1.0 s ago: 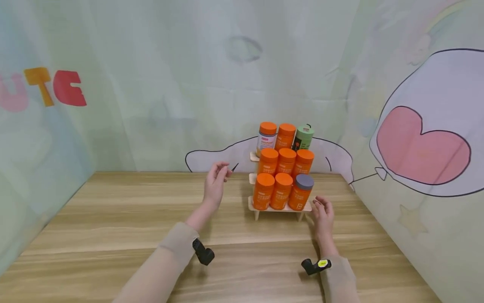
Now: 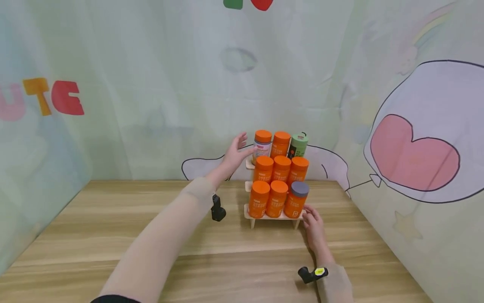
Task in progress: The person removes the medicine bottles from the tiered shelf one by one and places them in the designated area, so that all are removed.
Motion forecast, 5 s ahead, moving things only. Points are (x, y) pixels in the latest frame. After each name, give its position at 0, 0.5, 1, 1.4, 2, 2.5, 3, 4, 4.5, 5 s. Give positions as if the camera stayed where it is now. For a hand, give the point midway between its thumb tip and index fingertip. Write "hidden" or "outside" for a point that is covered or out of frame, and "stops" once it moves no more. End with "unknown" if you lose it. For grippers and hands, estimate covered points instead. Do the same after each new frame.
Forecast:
white-labeled bottle with orange cap: (262, 145) (262, 144) (262, 144) (261, 144) (246, 143) (236, 151) (234, 167) (235, 191) stops
left hand: (242, 140) (251, 138) (253, 142) (252, 142) (237, 137) (228, 145) (226, 162) (227, 185) stops

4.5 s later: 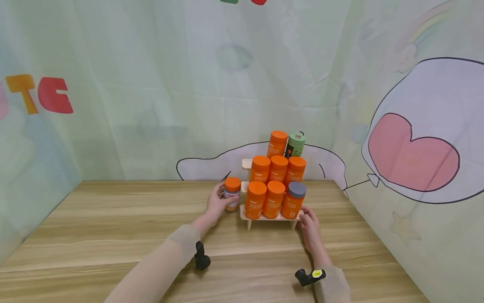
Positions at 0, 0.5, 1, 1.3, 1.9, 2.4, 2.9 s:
left hand: (224, 188) (223, 188) (219, 177) (221, 168) (243, 144) (259, 133) (267, 137)

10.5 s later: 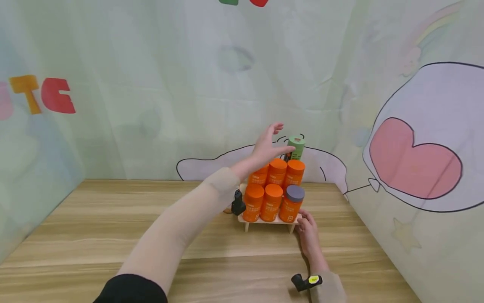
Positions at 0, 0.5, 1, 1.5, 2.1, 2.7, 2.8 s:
green medicine bottle: (295, 151) (295, 150) (294, 149) (295, 150) (292, 148) (285, 137) hidden
left hand: (279, 135) (288, 142) (285, 140) (286, 142) (283, 139) (277, 126) unknown

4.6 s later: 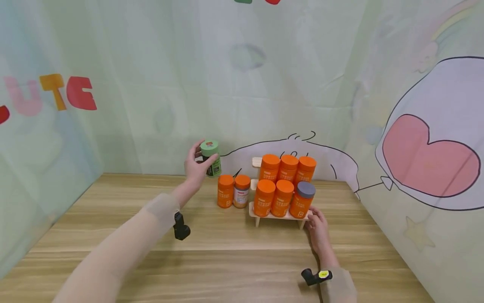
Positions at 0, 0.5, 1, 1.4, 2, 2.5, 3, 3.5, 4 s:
green medicine bottle: (211, 158) (207, 176) (208, 187) stops
left hand: (202, 147) (199, 165) (199, 178) (201, 181) (200, 181) (198, 175) (208, 161) (240, 159) (259, 159)

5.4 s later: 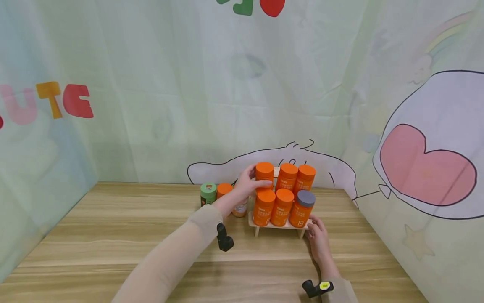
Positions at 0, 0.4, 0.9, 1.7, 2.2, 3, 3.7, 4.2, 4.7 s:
orange medicine bottle: (264, 178) (260, 178) (249, 175) (200, 169) (185, 183) (188, 201) stops
left hand: (257, 171) (253, 170) (242, 164) (194, 159) (180, 174) (181, 190) (183, 192) (184, 190) (181, 179)

